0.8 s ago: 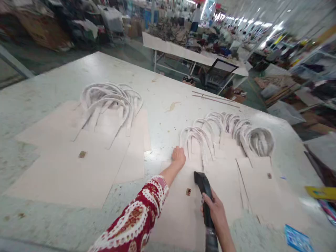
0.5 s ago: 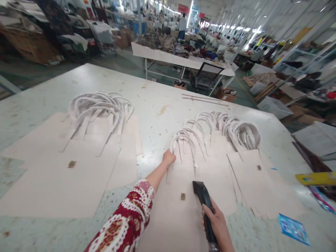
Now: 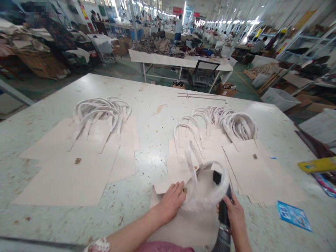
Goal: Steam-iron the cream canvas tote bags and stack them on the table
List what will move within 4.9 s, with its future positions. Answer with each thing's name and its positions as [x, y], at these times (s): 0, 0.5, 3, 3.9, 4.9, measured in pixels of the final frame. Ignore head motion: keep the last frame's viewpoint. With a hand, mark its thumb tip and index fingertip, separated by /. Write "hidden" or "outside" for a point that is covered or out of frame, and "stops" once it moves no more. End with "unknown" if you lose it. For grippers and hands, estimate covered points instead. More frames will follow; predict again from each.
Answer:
black handheld tool with hose: [224, 196] [218, 209] [187, 184] [179, 205] [184, 204]
small bunch of cream tote bags: [186, 213] [185, 218] [143, 183] hidden [155, 175]
left hand: [178, 200]/[184, 197] [180, 213]/[183, 208] [125, 157]/[125, 151] unknown
right hand: [222, 193]/[225, 188] [217, 210]/[215, 193] [184, 186]/[189, 176] [179, 209]/[183, 197] [180, 214]/[186, 198]

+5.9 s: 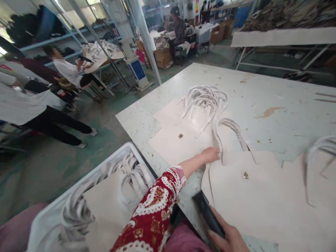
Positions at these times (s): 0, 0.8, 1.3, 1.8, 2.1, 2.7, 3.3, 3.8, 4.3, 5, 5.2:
black handheld tool with hose: [209, 215] [272, 223] outside outside outside outside outside outside outside outside outside
small bunch of cream tote bags: [246, 193] [196, 138] [202, 140] stops
cream tote bag with clasp: [315, 224] [315, 224] outside outside outside outside outside [279, 251] [267, 249] [271, 240] [271, 241]
left hand: [220, 159]/[219, 157] [198, 133]/[198, 124] outside outside outside unknown
right hand: [215, 235]/[210, 209] [276, 250]/[275, 217] unknown

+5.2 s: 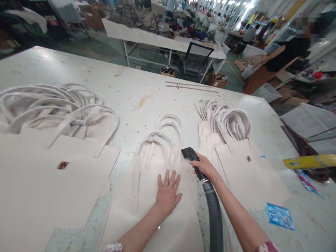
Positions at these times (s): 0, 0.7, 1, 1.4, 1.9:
black handheld tool with hose: [195, 160] [195, 157] [197, 158] [158, 166] [148, 158]
cream tote bag with clasp: [156, 230] [152, 233] [158, 234] [144, 229] [139, 229]
left hand: [182, 195]/[180, 177] [178, 196]/[177, 179] [186, 200]/[183, 179] [148, 181]/[147, 166] [143, 185]/[142, 169]
right hand: [191, 165]/[189, 156] [193, 161]/[193, 157] [192, 161]/[195, 153] [154, 171]/[157, 158] [142, 158]/[147, 150]

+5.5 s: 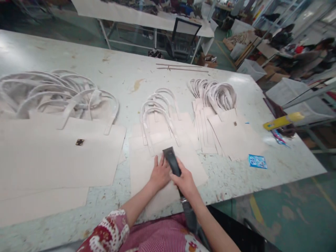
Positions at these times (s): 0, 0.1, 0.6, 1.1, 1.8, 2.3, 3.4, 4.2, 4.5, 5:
black handheld tool with hose: hidden [202, 174] [213, 172] [193, 145] [182, 138] [181, 146] hidden [189, 162] [170, 156] [199, 154]
cream tote bag with clasp: hidden [167, 179] [175, 173] [168, 167] [165, 158] [164, 155] [166, 193] [160, 195] [155, 190] [158, 183]
cream tote bag with clasp: [181, 119] [181, 119] [181, 119] [181, 119] [181, 119] [181, 119] [175, 151] [171, 147] [172, 144] [175, 140]

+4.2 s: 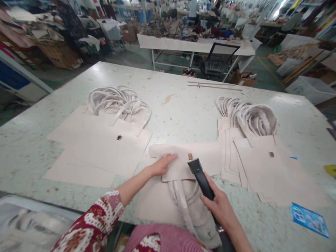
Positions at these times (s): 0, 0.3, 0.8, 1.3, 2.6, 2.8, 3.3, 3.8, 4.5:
black handheld tool with hose: [202, 181] [184, 168] [215, 176] [192, 169] [195, 173] [197, 165] [192, 160] [182, 144] [187, 128]
cream tote bag with clasp: [168, 203] [164, 196] [169, 190] [169, 189] [174, 186] [174, 184] [175, 180] stops
cream tote bag with clasp: [188, 160] [188, 156] [191, 152] [192, 149] [193, 145] [194, 144] [182, 129] [176, 122] [175, 124]
cream tote bag with clasp: hidden hidden [169, 168] [180, 170] [167, 152] [167, 151] [172, 147] [172, 147] [171, 142]
left hand: [165, 167]/[178, 155] [162, 162]/[176, 155] [171, 163]/[175, 163] [175, 162]/[177, 164] [183, 162]/[183, 165] [184, 157]/[184, 161] [171, 128]/[170, 129] [159, 123]/[158, 121] [174, 135]/[176, 131]
right hand: [204, 194]/[204, 173] [186, 179]/[187, 163] [211, 188]/[218, 173] [191, 173]/[195, 163] [201, 183]/[196, 171] [201, 177]/[198, 164] [192, 170]/[195, 156] [180, 147]/[182, 137] [182, 129]/[189, 123]

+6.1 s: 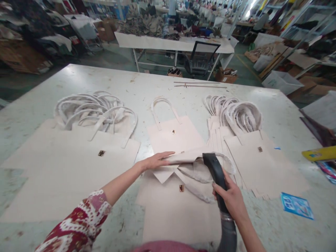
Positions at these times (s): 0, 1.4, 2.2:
black handheld tool with hose: [216, 172] [187, 185] [181, 169]
cream tote bag with clasp: [181, 157] [170, 151] [173, 148]
left hand: [169, 164]/[175, 154] [159, 170]/[166, 163] [160, 167]/[166, 162]
right hand: [215, 181]/[221, 167] [188, 204]/[190, 180] [180, 179]/[187, 164]

